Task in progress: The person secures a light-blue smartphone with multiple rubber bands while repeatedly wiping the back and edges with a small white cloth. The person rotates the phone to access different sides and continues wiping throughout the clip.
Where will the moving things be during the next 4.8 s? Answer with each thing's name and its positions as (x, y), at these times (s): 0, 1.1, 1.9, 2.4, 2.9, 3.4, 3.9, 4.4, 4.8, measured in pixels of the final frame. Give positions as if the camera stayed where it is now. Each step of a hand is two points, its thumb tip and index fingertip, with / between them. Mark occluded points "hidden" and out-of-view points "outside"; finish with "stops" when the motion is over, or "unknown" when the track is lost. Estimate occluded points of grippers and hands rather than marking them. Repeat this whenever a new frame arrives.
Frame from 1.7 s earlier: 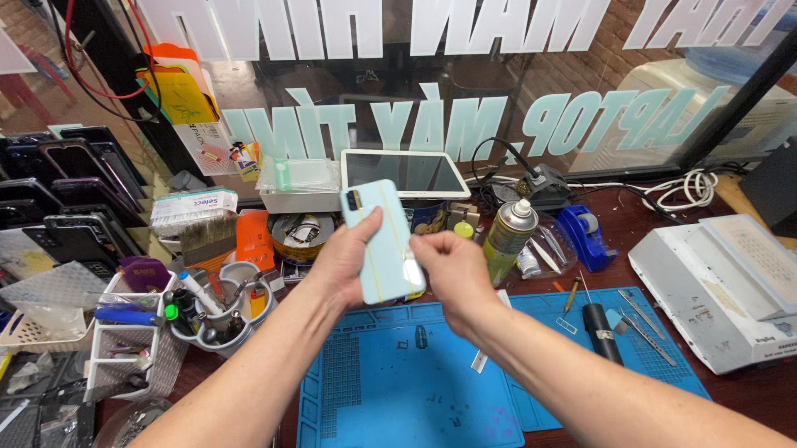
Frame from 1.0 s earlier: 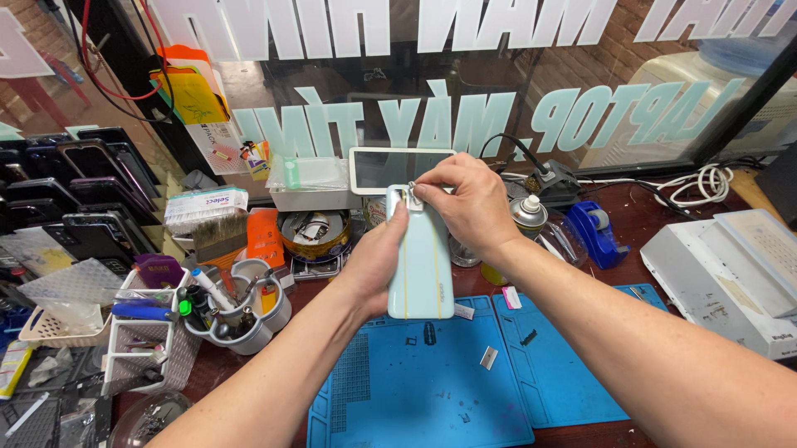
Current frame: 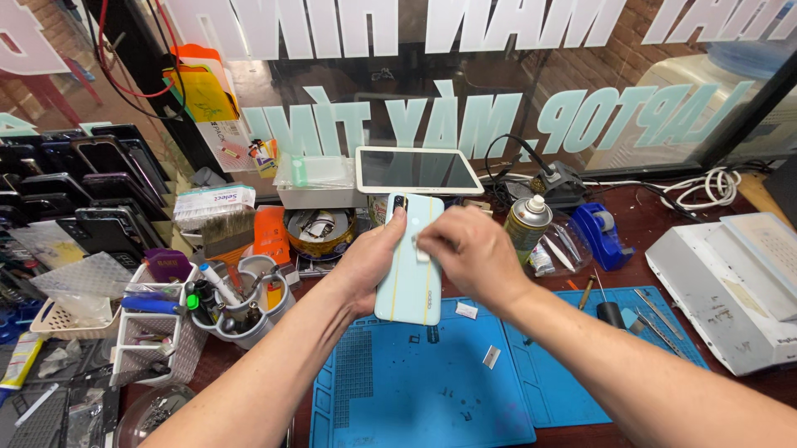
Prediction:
light-blue smartphone: (410, 259) (409, 263) (422, 251) (425, 254) (420, 259) (418, 253) (411, 250) (404, 267) (405, 269)
small white cloth: (422, 250) (540, 197) (534, 192) (463, 180) (438, 209) (403, 270) (381, 253) (409, 220) (421, 223)
left hand: (399, 211)/(432, 231) (392, 218)/(429, 234) (379, 194)/(449, 210) (399, 200)/(453, 218) (407, 212)/(454, 232) (403, 203)/(445, 215) (423, 222)/(438, 238) (409, 228)/(421, 248) (416, 234)/(424, 257)
right hand: (420, 241)/(427, 238) (538, 193)/(537, 187) (528, 201)/(530, 198) (477, 185)/(473, 178) (438, 211)/(442, 207) (413, 259)/(414, 251) (394, 250)/(392, 237) (406, 221)/(407, 217) (419, 222)/(420, 216)

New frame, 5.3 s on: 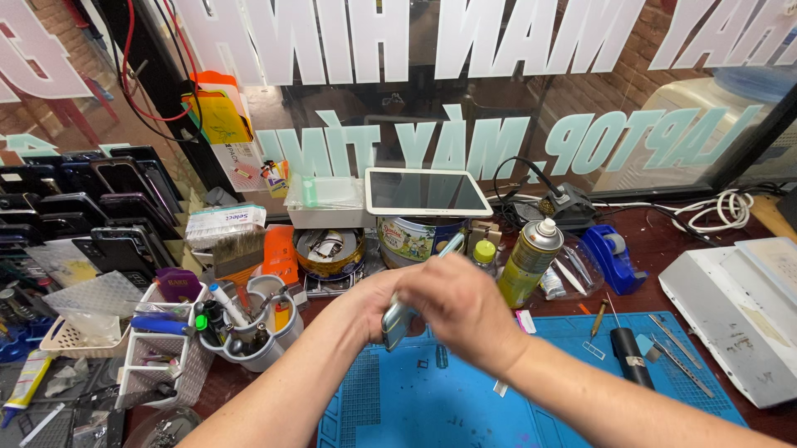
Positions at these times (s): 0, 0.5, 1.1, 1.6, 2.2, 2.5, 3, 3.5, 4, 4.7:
light-blue smartphone: (413, 299) (405, 293) (379, 314) (401, 297) (437, 295) (431, 294) (420, 253) (422, 260) (424, 267) (403, 262)
small white cloth: (396, 300) (360, 328) (401, 265) (452, 235) (461, 224) (456, 224) (446, 240) hidden hidden (431, 266)
left hand: (437, 258)/(436, 280) (417, 259)/(423, 288) (400, 272)/(411, 297) (413, 254)/(440, 283) (456, 280)/(477, 276) (447, 287)/(468, 277) (427, 231)/(438, 226) (426, 234)/(439, 230) (428, 244)/(438, 237) (400, 234)/(413, 232)
right hand: (410, 296)/(411, 290) (380, 326)/(376, 312) (405, 263)/(407, 254) (459, 235)/(449, 241) (476, 220)/(467, 226) (467, 221)/(464, 223) (450, 239)/(447, 247) (443, 231)/(447, 233) (446, 240)/(443, 245) (435, 262)/(433, 271)

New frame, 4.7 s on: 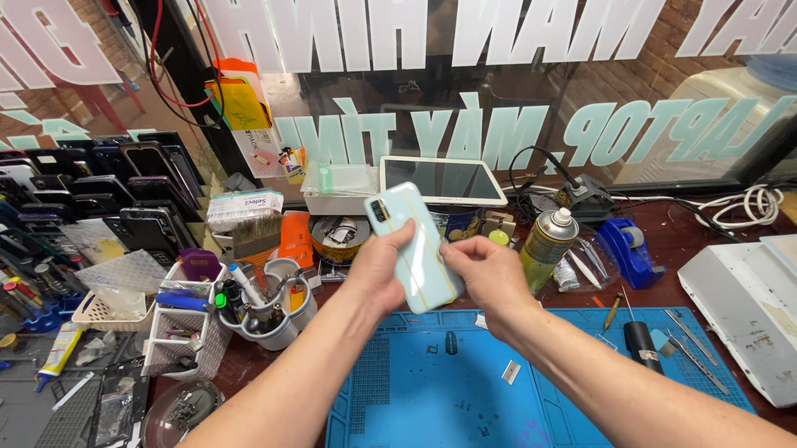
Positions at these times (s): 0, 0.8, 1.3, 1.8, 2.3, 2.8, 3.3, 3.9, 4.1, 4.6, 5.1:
light-blue smartphone: (415, 248) (448, 269) (448, 266) (452, 271) (461, 276) (460, 289) (447, 267) (443, 242) (433, 233) (355, 268) (350, 324)
small white cloth: (442, 251) (472, 192) (466, 213) (467, 220) (477, 212) (470, 215) (489, 201) (468, 243) (454, 250) (478, 308) hidden
left hand: (412, 219)/(425, 217) (435, 241)/(473, 257) (416, 225)/(478, 248) (421, 233)/(478, 255) (459, 275)/(478, 260) (456, 289)/(474, 279) (442, 265)/(460, 250) (442, 236)/(453, 231) (433, 228)/(442, 222) (355, 280)/(364, 260) (336, 303)/(339, 283)
right hand: (446, 247)/(445, 256) (475, 191)/(475, 197) (458, 223)/(462, 219) (468, 226)/(474, 223) (485, 212)/(483, 216) (473, 210)/(473, 224) (489, 202)/(486, 210) (471, 239)/(466, 248) (450, 241)/(449, 250) (469, 297)/(474, 304) (370, 308)/(369, 312)

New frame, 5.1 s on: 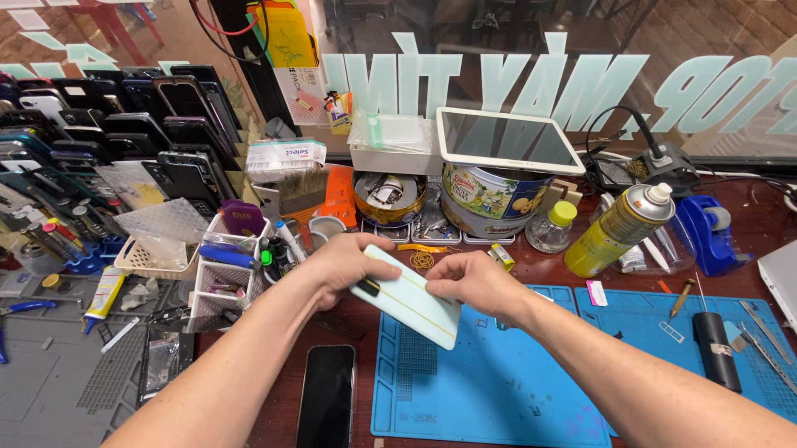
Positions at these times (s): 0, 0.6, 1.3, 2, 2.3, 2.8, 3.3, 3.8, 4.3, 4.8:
light-blue smartphone: (408, 296) (388, 262) (397, 276) (495, 307) (503, 286) (553, 308) (502, 319) (488, 300) (530, 292) (529, 290)
yellow rubber band: (422, 260) (427, 249) (441, 222) (535, 234) (609, 228) (595, 251) (557, 252) (540, 248) (578, 244) (576, 241)
left hand: (395, 273)/(395, 250) (376, 224)/(386, 220) (402, 231)/(412, 234) (524, 251)/(519, 245) (524, 222)/(532, 222) (589, 245)/(593, 251) (528, 256)/(533, 258) (504, 251)/(512, 252) (553, 251)/(564, 263) (548, 248)/(558, 253)
right hand: (431, 282)/(427, 284) (427, 258)/(433, 253) (445, 224)/(448, 228) (550, 232)/(540, 230) (697, 222)/(688, 223) (592, 198)/(589, 213) (572, 240)/(555, 219) (567, 250)/(575, 234) (614, 244)/(593, 237) (614, 242)/(597, 230)

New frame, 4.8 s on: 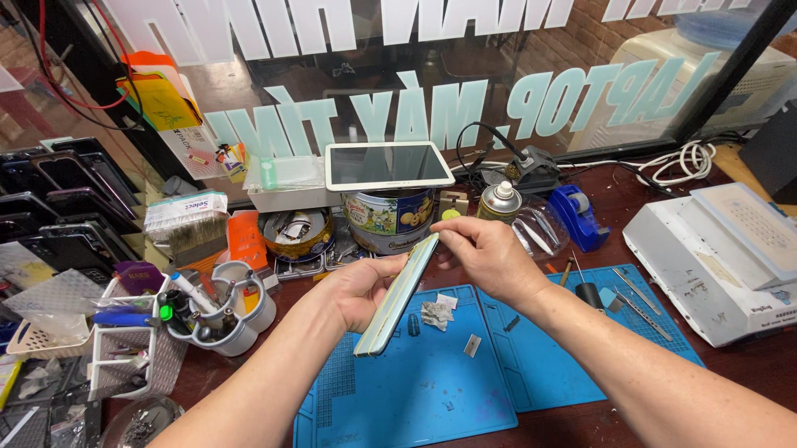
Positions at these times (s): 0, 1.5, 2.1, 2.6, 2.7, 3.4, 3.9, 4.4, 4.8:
light-blue smartphone: (397, 294) (402, 280) (362, 280) (355, 283) (353, 285) (360, 279) stops
yellow rubber band: (426, 244) (414, 226) (357, 219) (350, 222) (349, 223) (362, 217) (356, 210) (360, 215) (364, 212)
SIM card tray: hidden (502, 276) (373, 218) (362, 226) (360, 225) (378, 225) (378, 210) (381, 223) (381, 219)
left hand: (406, 254)/(417, 257) (400, 230)/(414, 239) (342, 230)/(360, 231) (334, 232)/(354, 232) (334, 231)/(354, 231) (345, 224)/(356, 219) (338, 219)/(352, 218) (345, 221)/(358, 219) (346, 219)/(361, 217)
right hand: (439, 239)/(431, 232) (509, 282)/(510, 288) (390, 211)/(396, 213) (380, 222)/(385, 221) (379, 222)/(386, 222) (391, 219)/(397, 225) (396, 208)/(398, 201) (393, 223)/(396, 221) (396, 212)/(392, 218)

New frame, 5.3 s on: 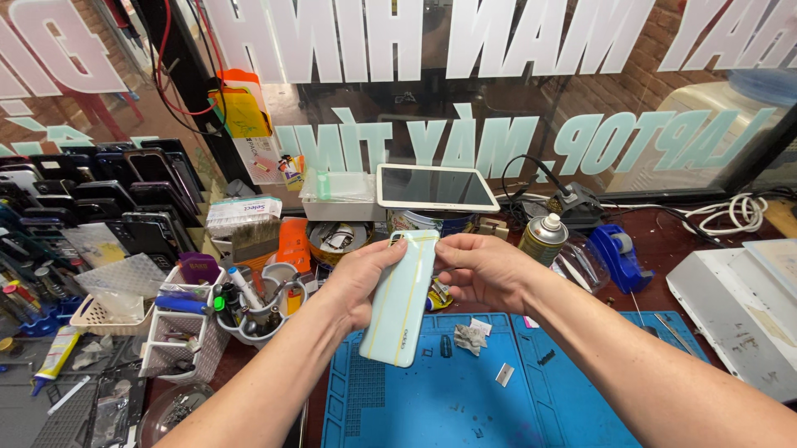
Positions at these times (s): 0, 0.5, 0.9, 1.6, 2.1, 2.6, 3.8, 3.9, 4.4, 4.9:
light-blue smartphone: (400, 297) (367, 282) (340, 284) (302, 297) (330, 297) (390, 288) (409, 292) (402, 293) (402, 242) (412, 291)
yellow rubber band: (418, 238) (371, 231) (342, 240) (307, 246) (344, 248) (391, 238) hidden hidden (429, 176) hidden
yellow rubber band: hidden hidden hidden (378, 295) (397, 264) (439, 265) (429, 248) (422, 248) (428, 241) hidden
left hand: (404, 241)/(415, 244) (358, 241)/(370, 244) (328, 257)/(338, 257) (287, 265)/(302, 259) (323, 267)/(339, 264) (380, 266)/(398, 267) (420, 278)/(429, 270) (412, 276)/(422, 275) (393, 218)/(416, 223) (420, 258)/(438, 273)
right hand: (437, 246)/(434, 253) (387, 228)/(389, 231) (407, 272)/(411, 271) (408, 286)/(410, 282) (404, 265)/(402, 259) (446, 259)/(441, 258) (464, 216)/(426, 242) (470, 215)/(433, 241) (475, 262)/(461, 276) (410, 279)/(379, 222)

